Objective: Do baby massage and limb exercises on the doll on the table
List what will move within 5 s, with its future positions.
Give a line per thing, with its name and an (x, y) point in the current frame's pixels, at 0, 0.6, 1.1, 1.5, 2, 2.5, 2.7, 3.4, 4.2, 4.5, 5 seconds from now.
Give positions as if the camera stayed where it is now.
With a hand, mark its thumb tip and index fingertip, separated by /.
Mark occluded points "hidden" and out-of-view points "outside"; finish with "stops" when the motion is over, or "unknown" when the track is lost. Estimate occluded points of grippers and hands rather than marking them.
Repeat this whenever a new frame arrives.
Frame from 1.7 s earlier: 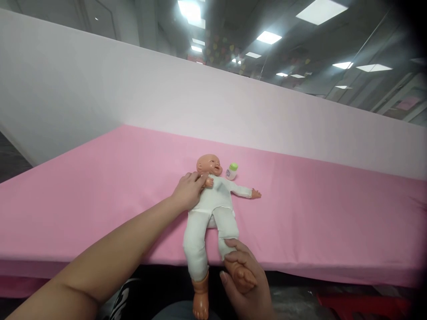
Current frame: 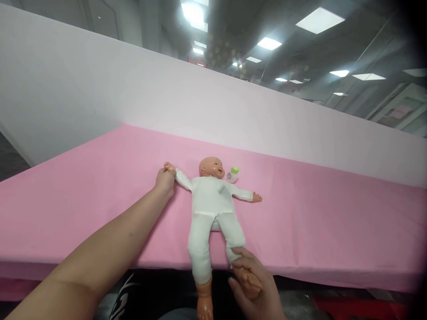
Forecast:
left hand: (176, 171)/(171, 168) (204, 188)/(209, 177) (204, 192)/(213, 187) (204, 189)/(210, 181) unknown
right hand: (234, 278)/(234, 264) (234, 269)/(238, 255) (216, 206)/(216, 198) (217, 198)/(218, 193) (233, 247)/(234, 241) (229, 280)/(230, 269) (230, 273)/(233, 261) (218, 203)/(220, 196) (235, 250)/(238, 245) (220, 289)/(225, 276) (224, 262)/(230, 250)

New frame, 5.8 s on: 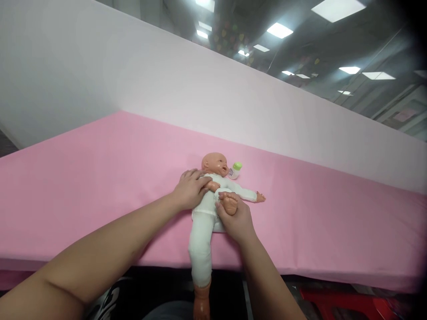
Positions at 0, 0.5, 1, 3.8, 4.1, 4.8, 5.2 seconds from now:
baby doll with white cloth body: (211, 203) (213, 205) (214, 205) (196, 192) (200, 191) (204, 188) (203, 187)
left hand: (209, 187)/(212, 179) (189, 164)/(186, 164) (173, 167)/(170, 157) unknown
right hand: (218, 203)/(220, 197) (225, 240)/(227, 231) outside/(228, 297) (216, 180)/(216, 178) (217, 182)/(219, 192) (214, 185)/(216, 174) (203, 212)/(209, 176)

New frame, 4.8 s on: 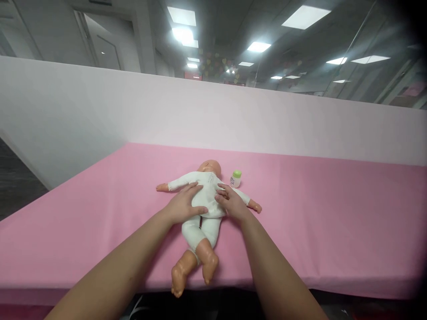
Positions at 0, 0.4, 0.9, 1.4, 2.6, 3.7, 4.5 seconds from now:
baby doll with white cloth body: (207, 201) (206, 200) (206, 200) (205, 199) (208, 205) (207, 212) (207, 217)
left hand: (207, 209)/(203, 185) (202, 224)/(201, 185) (200, 219)/(202, 186) (201, 208)/(201, 212) (202, 201)/(205, 194) (204, 208)/(207, 202) (207, 207)/(209, 194)
right hand: (215, 196)/(217, 185) (208, 225)/(211, 189) (215, 216)/(213, 188) (212, 206)/(211, 213) (214, 197)/(213, 202) (211, 202)/(209, 207) (212, 199)/(210, 203)

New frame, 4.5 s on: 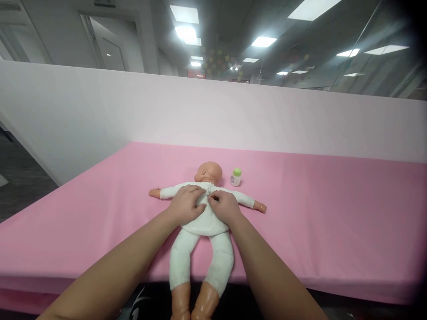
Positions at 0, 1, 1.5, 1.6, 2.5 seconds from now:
baby doll with white cloth body: (206, 214) (205, 214) (204, 212) (205, 212) (203, 205)
left hand: (205, 204)/(207, 191) (203, 203)/(206, 185) (191, 186)/(189, 192) (191, 187)/(186, 193) (193, 185)/(189, 181)
right hand: (211, 197)/(208, 201) (206, 198)/(210, 184) (221, 190)/(226, 180) (218, 193)/(224, 182) (216, 192)/(220, 176)

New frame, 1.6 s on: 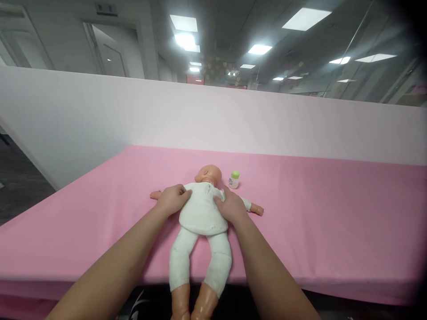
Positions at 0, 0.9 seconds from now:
left hand: (190, 190)/(185, 196) (192, 188)/(188, 184)

